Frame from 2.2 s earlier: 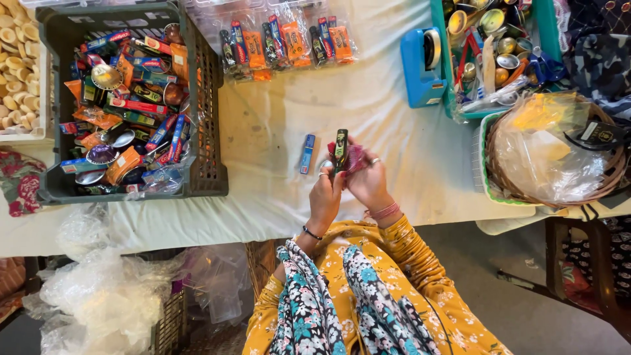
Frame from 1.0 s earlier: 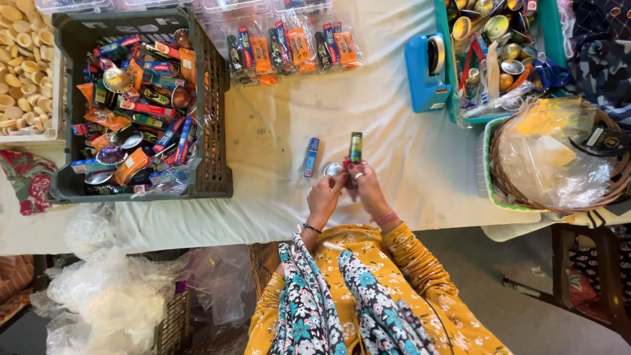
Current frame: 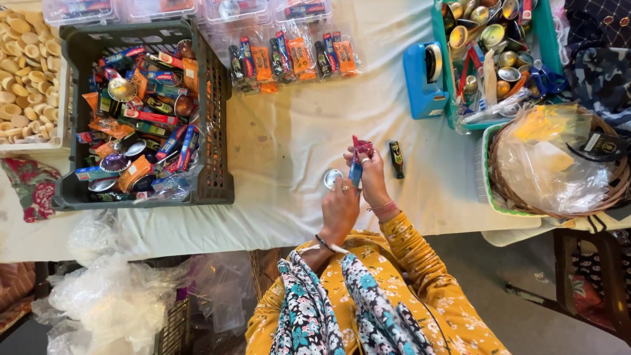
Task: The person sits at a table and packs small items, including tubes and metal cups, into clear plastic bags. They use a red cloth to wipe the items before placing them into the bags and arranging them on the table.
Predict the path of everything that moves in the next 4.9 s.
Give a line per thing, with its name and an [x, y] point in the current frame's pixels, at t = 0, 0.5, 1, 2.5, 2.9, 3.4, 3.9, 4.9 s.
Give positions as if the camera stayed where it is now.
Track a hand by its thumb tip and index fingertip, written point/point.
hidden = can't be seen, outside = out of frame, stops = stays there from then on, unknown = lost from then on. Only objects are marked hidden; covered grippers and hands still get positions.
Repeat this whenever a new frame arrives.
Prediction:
blue and red toothpaste box: [356, 170] [346, 150] [372, 169] [369, 159] [371, 153] [348, 154] [351, 157] [354, 166]
red patterned cloth: [362, 149] [347, 161] [375, 146] [375, 180] [376, 176] [366, 168] [371, 145] [366, 144]
left hand: [357, 191]/[348, 184] [343, 175]/[337, 172] [371, 196]/[361, 190] [457, 319]/[439, 293] [472, 333]/[479, 342] [340, 158]/[325, 134] [347, 163]/[340, 156] [354, 182]/[345, 172]
right hand: [362, 151]/[356, 145] [351, 162]/[340, 146] [382, 144]/[365, 140] [378, 170]/[368, 174] [384, 154]/[370, 166] [370, 151]/[355, 163] [381, 140]/[370, 137] [375, 135]/[360, 139]

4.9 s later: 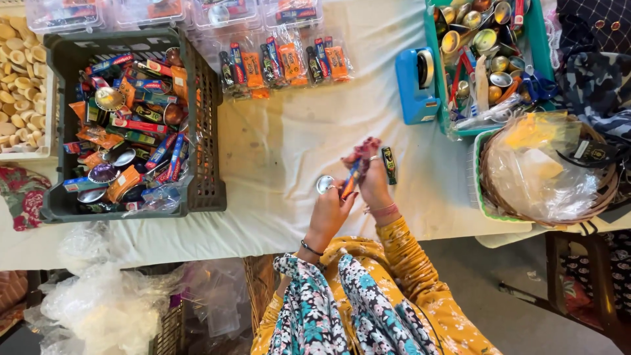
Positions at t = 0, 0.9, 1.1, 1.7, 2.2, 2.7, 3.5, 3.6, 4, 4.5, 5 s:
blue and red toothpaste box: [351, 180] [379, 154] stops
red patterned cloth: [363, 154] [385, 170] [392, 168] [323, 176] [324, 173] [336, 177] [334, 170] [330, 165] [330, 168] [339, 168] [337, 170]
left hand: [351, 193]/[342, 183] [336, 194]/[320, 170] [329, 191]/[325, 179] [330, 185]/[320, 165] [327, 181]/[320, 165] [332, 184]/[330, 168] [333, 189]/[332, 173] [337, 185]/[331, 168] [336, 185]/[329, 169] [333, 179]/[328, 168] [332, 180]/[323, 168]
right hand: [372, 146]/[357, 149] [382, 170]/[381, 173] [390, 168]/[388, 165] [330, 192]/[319, 176] [334, 190]/[328, 169] [333, 198]/[319, 190] [330, 190]/[321, 180] [340, 183]/[333, 168] [339, 176]/[335, 162] [344, 177]/[342, 166] [344, 175]/[347, 167]

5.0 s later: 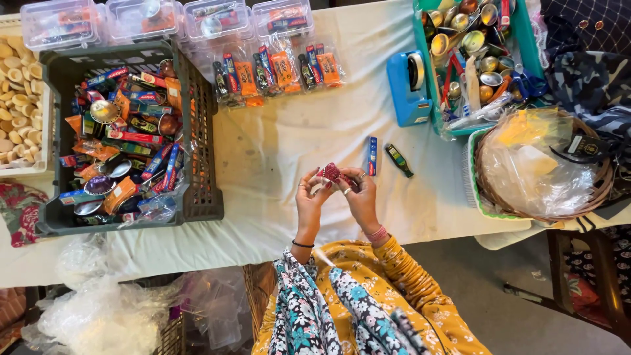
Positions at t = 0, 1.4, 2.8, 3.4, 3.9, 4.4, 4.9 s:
small dark green bottle: [398, 160] [398, 160] [361, 162] [354, 161] stops
blue and red toothpaste box: [372, 156] [372, 156] [353, 165] [343, 168] stops
red patterned cloth: [332, 174] [339, 176] [408, 182] stops
left hand: [329, 184]/[320, 172] [331, 186]/[327, 177] [333, 184]/[327, 178] [321, 201]/[314, 192] [320, 224]/[317, 214] stops
right hand: [340, 178]/[343, 170] [345, 185]/[348, 179] [355, 198]/[358, 169] [431, 165]/[432, 154] [514, 168]/[544, 156] [522, 175]/[519, 166] [506, 153]/[509, 150]

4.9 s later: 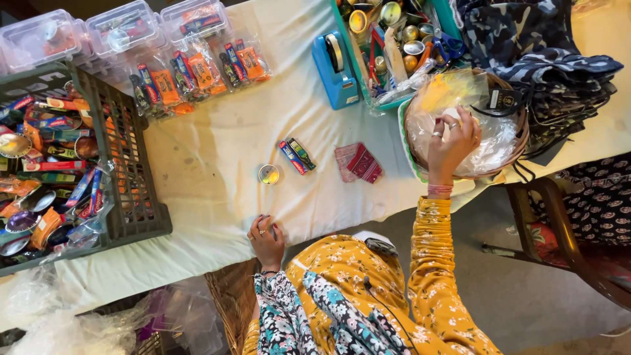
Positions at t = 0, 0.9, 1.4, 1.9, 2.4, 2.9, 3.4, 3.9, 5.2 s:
small dark green bottle: [301, 154] [301, 154] [301, 154] [301, 154] [301, 154] [297, 170] [257, 174] [258, 184] [259, 194]
small clear plastic bag: [449, 123] [342, 150] [242, 186] [257, 203] [218, 196] [222, 203] [236, 201] [238, 201] [258, 207]
left hand: [274, 226]/[267, 216] [282, 214]/[288, 206] [239, 212]/[241, 196] [231, 201]/[248, 189] [215, 206]/[225, 202] [219, 207]/[227, 203] [241, 205]/[246, 200] [242, 207]/[247, 202] [254, 210]/[254, 199]
right hand: [436, 122]/[437, 119] [332, 167]/[340, 162] [256, 221]/[259, 201] [287, 210]/[287, 204] [299, 177]/[302, 166] [298, 185]/[308, 169] [262, 173]/[265, 165] [255, 188]/[259, 177] [260, 180]/[264, 166]

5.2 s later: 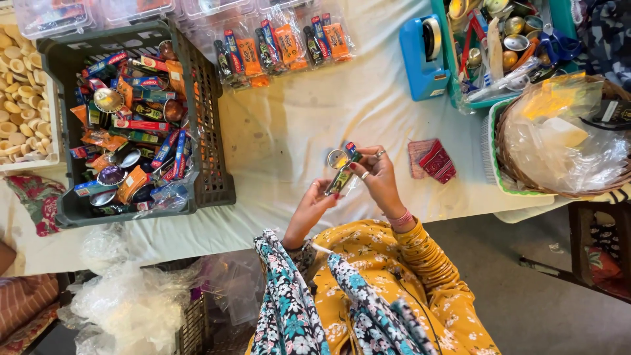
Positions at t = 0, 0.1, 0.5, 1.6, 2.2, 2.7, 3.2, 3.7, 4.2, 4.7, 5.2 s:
small dark green bottle: [341, 178] [343, 177] [346, 182] [311, 199] [314, 193] [323, 191] [324, 193] [322, 192] [320, 191] [320, 191] [328, 200]
blue and red toothpaste box: [355, 155] [355, 155] [355, 155] [355, 155] [382, 134] [376, 153] [375, 152] [377, 152] [388, 148] [379, 152] [361, 162]
small clear plastic bag: [338, 191] [339, 191] [343, 192] [317, 193] [320, 188] [328, 189] [329, 190] [327, 190] [327, 189] [329, 189] [335, 195]
left hand: [335, 194]/[334, 183] [336, 197]/[337, 187] [341, 199]/[345, 196] [316, 187]/[315, 184] [326, 182]/[327, 183] [338, 194]/[336, 192] [338, 197]/[338, 193] [334, 194]/[336, 187] [337, 195]/[331, 189] [336, 196]/[330, 190] [340, 192]/[344, 184]
right hand: [351, 166]/[357, 152] [357, 163]/[364, 150] [356, 163]/[363, 158] [375, 148]/[375, 146] [377, 153]/[384, 146] [370, 158]/[394, 129] [366, 158]/[393, 132] [369, 159]/[394, 134] [384, 151]/[414, 134] [375, 155]/[400, 133] [360, 163]/[376, 140]

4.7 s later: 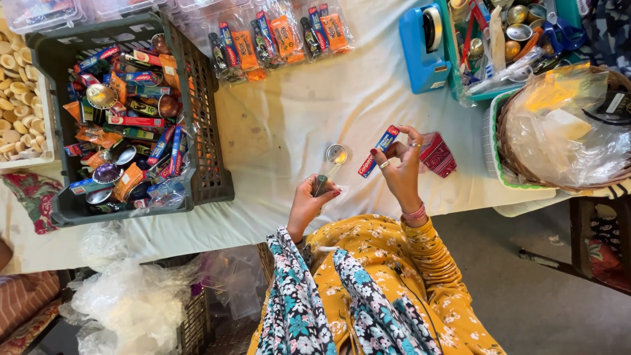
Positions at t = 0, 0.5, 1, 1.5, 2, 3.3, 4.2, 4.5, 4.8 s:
small dark green bottle: [319, 187] [327, 197] [330, 198] [321, 193] [311, 194] [319, 199] [316, 194] [314, 191] [317, 186]
blue and red toothpaste box: [379, 151] [358, 159] [349, 174] [333, 194] [322, 194] [330, 201] [328, 194] [325, 188] [328, 182]
small round metal cup: [337, 155] [337, 155] [337, 155] [337, 155] [335, 152] [344, 185] [346, 198] [346, 195] [351, 190]
left hand: [335, 192]/[329, 186] [340, 189]/[343, 181] [343, 187]/[348, 183] [329, 178]/[335, 174] [322, 180]/[325, 176] [329, 188]/[333, 185] [327, 184]/[332, 176] [322, 182]/[326, 171] [316, 173]/[323, 162]
right hand: [375, 151]/[401, 129] [360, 159]/[375, 136] [353, 165]/[363, 151] [350, 168]/[339, 166] [339, 165]/[335, 152] [346, 176]/[337, 167] [351, 179]/[345, 173] [349, 180]/[355, 143] [353, 178]/[342, 172]

